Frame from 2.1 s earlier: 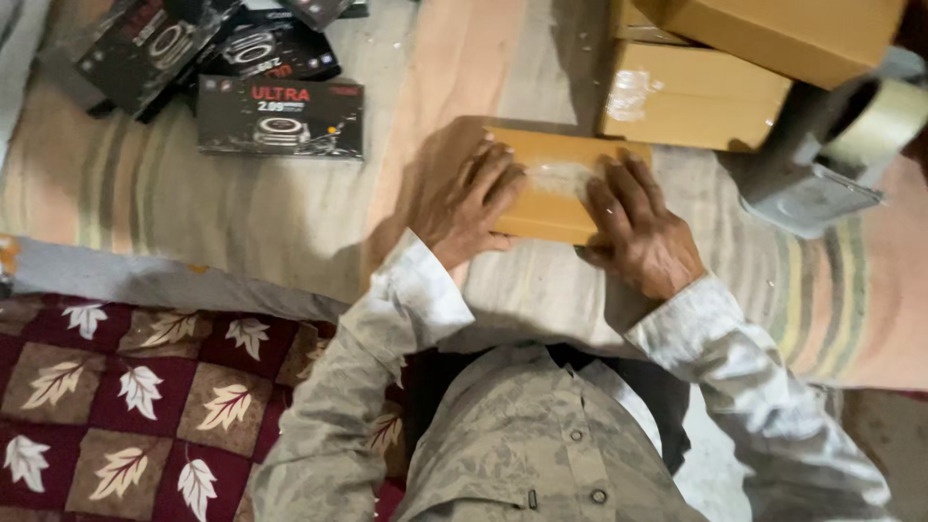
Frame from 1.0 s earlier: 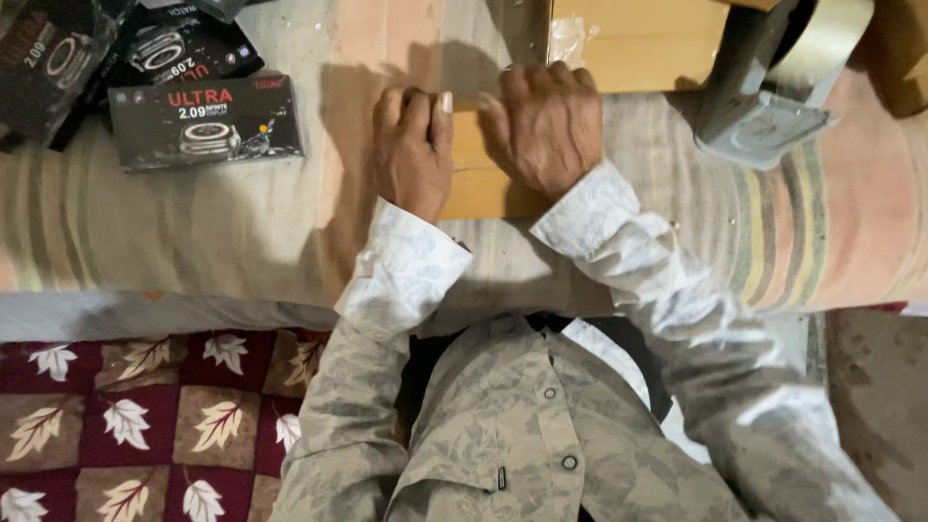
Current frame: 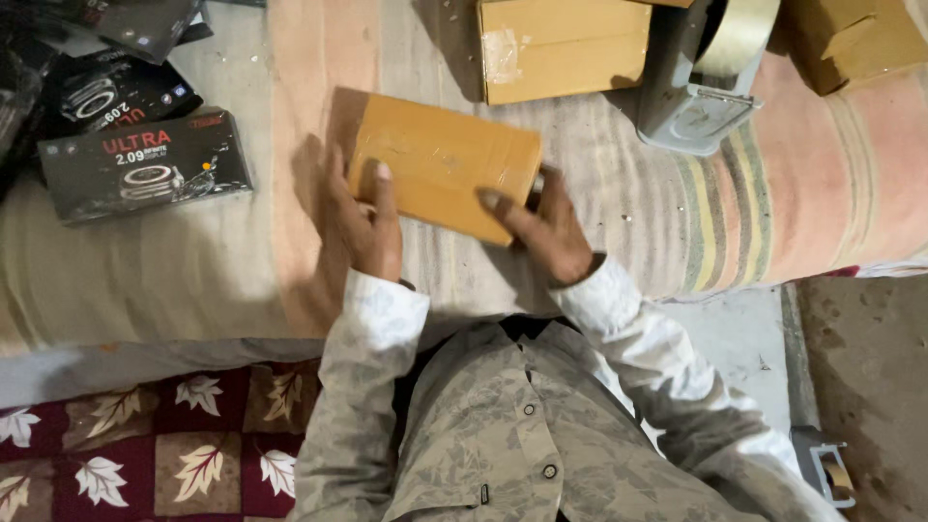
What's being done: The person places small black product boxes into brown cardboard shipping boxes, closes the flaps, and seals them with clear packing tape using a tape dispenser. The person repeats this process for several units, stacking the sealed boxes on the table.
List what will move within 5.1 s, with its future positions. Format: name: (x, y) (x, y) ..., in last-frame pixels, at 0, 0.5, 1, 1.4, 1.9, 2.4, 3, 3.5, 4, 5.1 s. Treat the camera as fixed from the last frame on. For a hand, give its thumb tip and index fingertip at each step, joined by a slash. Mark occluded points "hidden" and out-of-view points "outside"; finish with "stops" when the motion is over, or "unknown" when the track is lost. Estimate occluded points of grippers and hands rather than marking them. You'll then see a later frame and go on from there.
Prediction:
brown cardboard shipping box: (444, 167) (428, 168) (463, 193) (460, 169) (450, 168) (458, 163) (505, 172) (921, 113) hidden hidden
left hand: (384, 177)/(335, 151) (383, 168)/(364, 156) (409, 140)/(409, 124) (449, 161)/(420, 126) (415, 122)/(405, 121) (407, 125)/(378, 114) (430, 213)/(458, 187) (468, 241)/(462, 229) (470, 254)/(460, 241) outside
right hand: (498, 198)/(520, 170) (469, 230)/(476, 177) (434, 152)/(456, 139) (456, 104)/(481, 112) (448, 115)/(471, 122) (474, 150)/(496, 115) (500, 214)/(538, 170) outside/(927, 158) unknown

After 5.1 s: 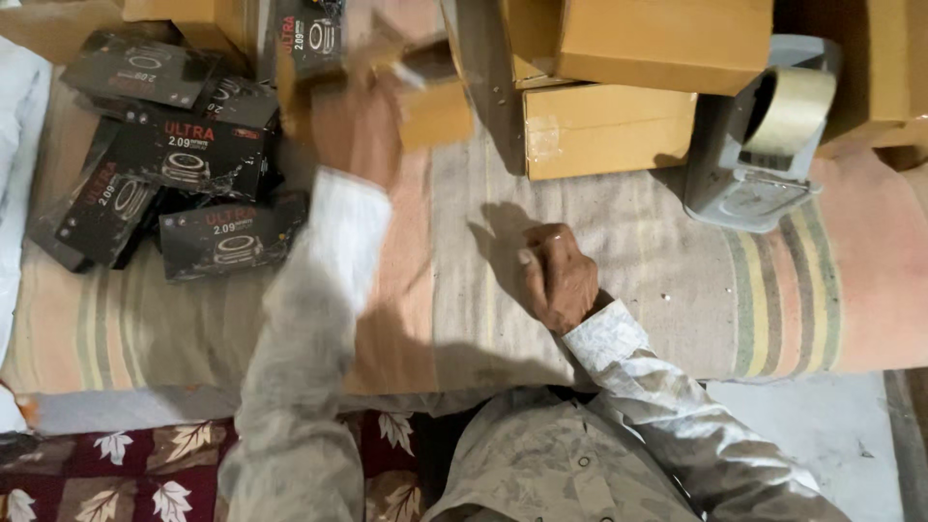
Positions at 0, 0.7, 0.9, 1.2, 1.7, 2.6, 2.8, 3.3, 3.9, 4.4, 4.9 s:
brown cardboard box with white padding: (394, 101) (456, 273) (458, 267) (443, 272) (457, 260) (466, 258) (466, 258) (470, 249) (470, 244) (467, 258) (467, 240)
black smart watch box: (232, 236) (232, 236) (232, 236) (232, 236) (232, 236) (294, 217) (292, 219) (474, 244) (477, 248) (471, 259) (471, 259)
left hand: (369, 86)/(376, 83) (492, 318)/(478, 309) (488, 327)/(462, 332) (474, 325)/(437, 199) (305, 224)/(263, 199) (322, 271)/(263, 196) (309, 257)/(255, 199) (467, 306)/(442, 210) (459, 294)/(489, 258) (382, 295)/(418, 254) (480, 263)/(409, 212)
right hand: (531, 253)/(536, 236) (525, 238)/(541, 218) (518, 218)/(547, 192) (508, 277)/(497, 235) (496, 304)/(507, 195) (493, 305)/(504, 194) (494, 307)/(502, 195) (513, 299)/(526, 194) (567, 246)/(594, 189) (517, 318)/(526, 286) (508, 207)/(537, 161)

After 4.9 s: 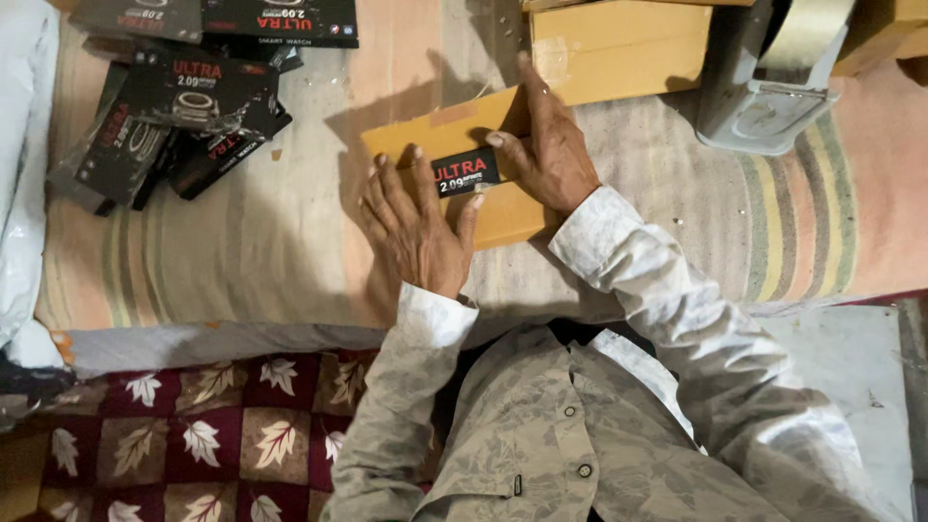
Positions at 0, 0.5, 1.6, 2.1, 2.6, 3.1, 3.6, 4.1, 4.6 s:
brown cardboard box with white padding: (464, 177) (481, 168) (460, 155) (460, 155) (460, 155) (460, 155) (460, 155) (504, 202) (524, 200)
strip of clear tape: hidden hidden (774, 33) (747, 107) (733, 120) (723, 120) (686, 195) (574, 235) (513, 190)
left hand: (477, 198)/(403, 148) (464, 132)/(468, 108) (703, 121)/(680, 102) (700, 128)/(668, 113) (690, 131)/(674, 116) (685, 127)/(672, 114) (624, 154)/(605, 154) (493, 157)/(439, 107) (469, 170)/(446, 173)
right hand: (502, 138)/(530, 86) (500, 250)/(513, 202) (785, 27)/outside (756, 110)/(787, 108) (741, 117)/(741, 133) (734, 122)/(730, 142) (703, 211)/(706, 231) (596, 236)/(597, 253) (505, 180)/(530, 186)

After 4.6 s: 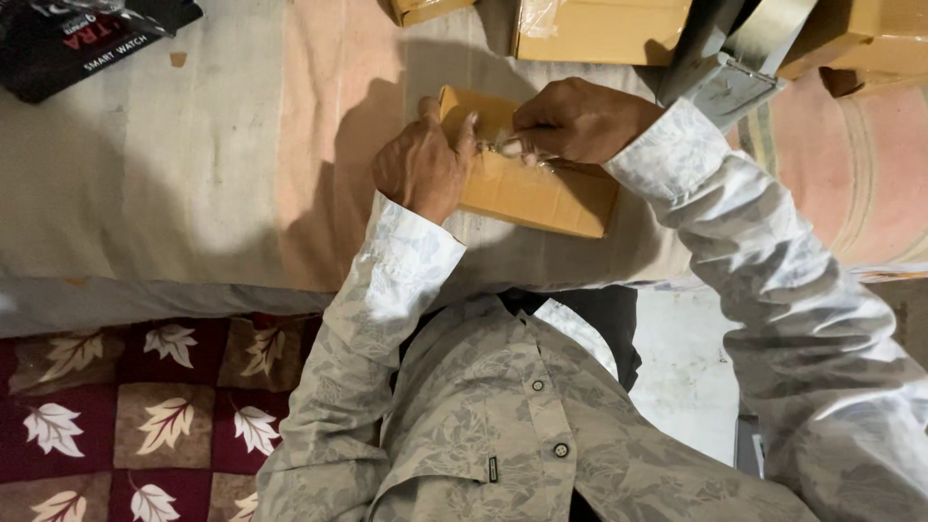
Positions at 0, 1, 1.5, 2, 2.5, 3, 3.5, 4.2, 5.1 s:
brown cardboard box with white padding: (525, 164) (527, 163) (524, 162) (519, 159) (534, 166) (522, 171) (534, 139) (503, 163) (498, 131)
left hand: (471, 118)/(435, 117) (468, 119)/(434, 125) (448, 124)/(437, 122) (521, 165)/(529, 109) (520, 117)/(493, 110) (517, 189)/(492, 104) (512, 183)/(491, 120) (461, 82)/(438, 104) (550, 216)/(540, 227)
right hand: (519, 138)/(537, 149) (579, 161)/(635, 138) (437, 255)/(494, 133) (492, 234)/(564, 124) (540, 157)/(580, 109) (552, 209)/(572, 140) (574, 176)/(592, 138) (579, 119)/(586, 119) (491, 105)/(515, 67)

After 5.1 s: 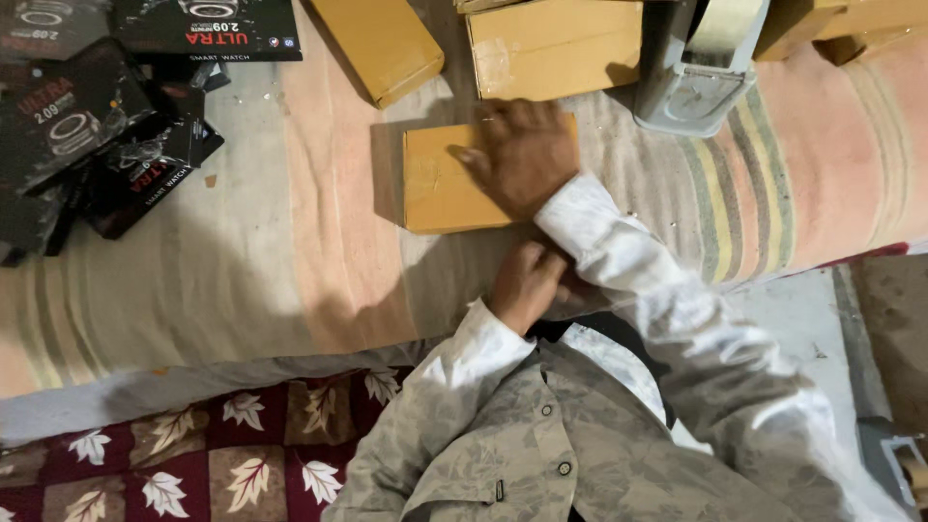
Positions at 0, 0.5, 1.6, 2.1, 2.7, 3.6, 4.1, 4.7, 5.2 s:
brown cardboard box with white padding: (486, 174) (489, 181) (485, 178) (497, 173) (491, 170) (501, 176) (486, 171) (520, 203) outside
left hand: (553, 244)/(553, 253) (479, 137)/(451, 134) (435, 160)/(404, 131) (495, 160)/(474, 126) (481, 143)/(463, 134) (476, 187)/(453, 139) (464, 152)/(449, 128) (394, 184)/(415, 152) (450, 196)/(445, 187)
right hand: (469, 155)/(487, 116) (497, 166)/(520, 120) (540, 151)/(578, 106) (496, 155)/(514, 110) (502, 143)/(520, 109) (490, 177)/(510, 117) (467, 154)/(473, 116) (587, 233)/(585, 210) outside

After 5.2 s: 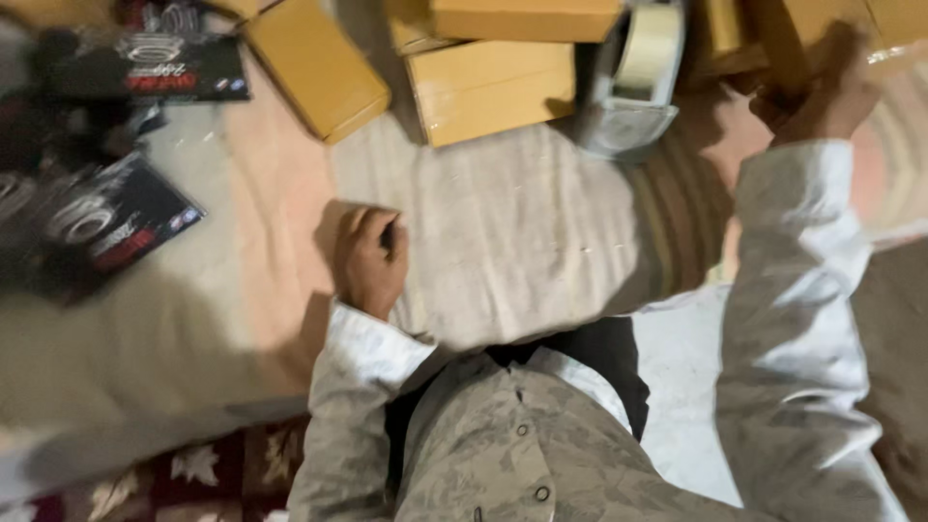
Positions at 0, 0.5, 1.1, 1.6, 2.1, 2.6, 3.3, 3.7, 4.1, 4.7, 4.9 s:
brown cardboard box with white padding: (826, 36) outside hidden hidden hidden hidden hidden hidden hidden hidden hidden
slim brown end-opening cardboard box: (316, 68) (308, 52) (401, 228) (408, 233) (417, 201) (427, 200) (471, 225) (534, 252) (523, 254) (502, 234) (455, 213)
black smart watch box: (109, 228) (109, 228) (109, 228) (109, 228) (109, 228) (44, 209) (302, 338) (362, 347) (360, 249) (486, 226) (442, 153)
left hand: (402, 224)/(396, 216) (332, 72)/(294, 92) (346, 252)/(328, 228) (349, 266)/(344, 222) (240, 203)/(197, 135) (192, 188)/(153, 172) outside/(71, 313) outside/(156, 321) (38, 303)/(150, 101) (475, 247)/(399, 103) (440, 203)/(348, 131)
right hand: (868, 27)/(826, 52) (589, 220)/(592, 213) (527, 254)/(511, 198) (516, 261)/(520, 196) (503, 254)/(500, 239) (533, 234)/(517, 201) (485, 179)/(487, 127) (474, 176)/(477, 156) (443, 175)/(442, 158) (465, 134)/(455, 111) (550, 121)/(556, 62)

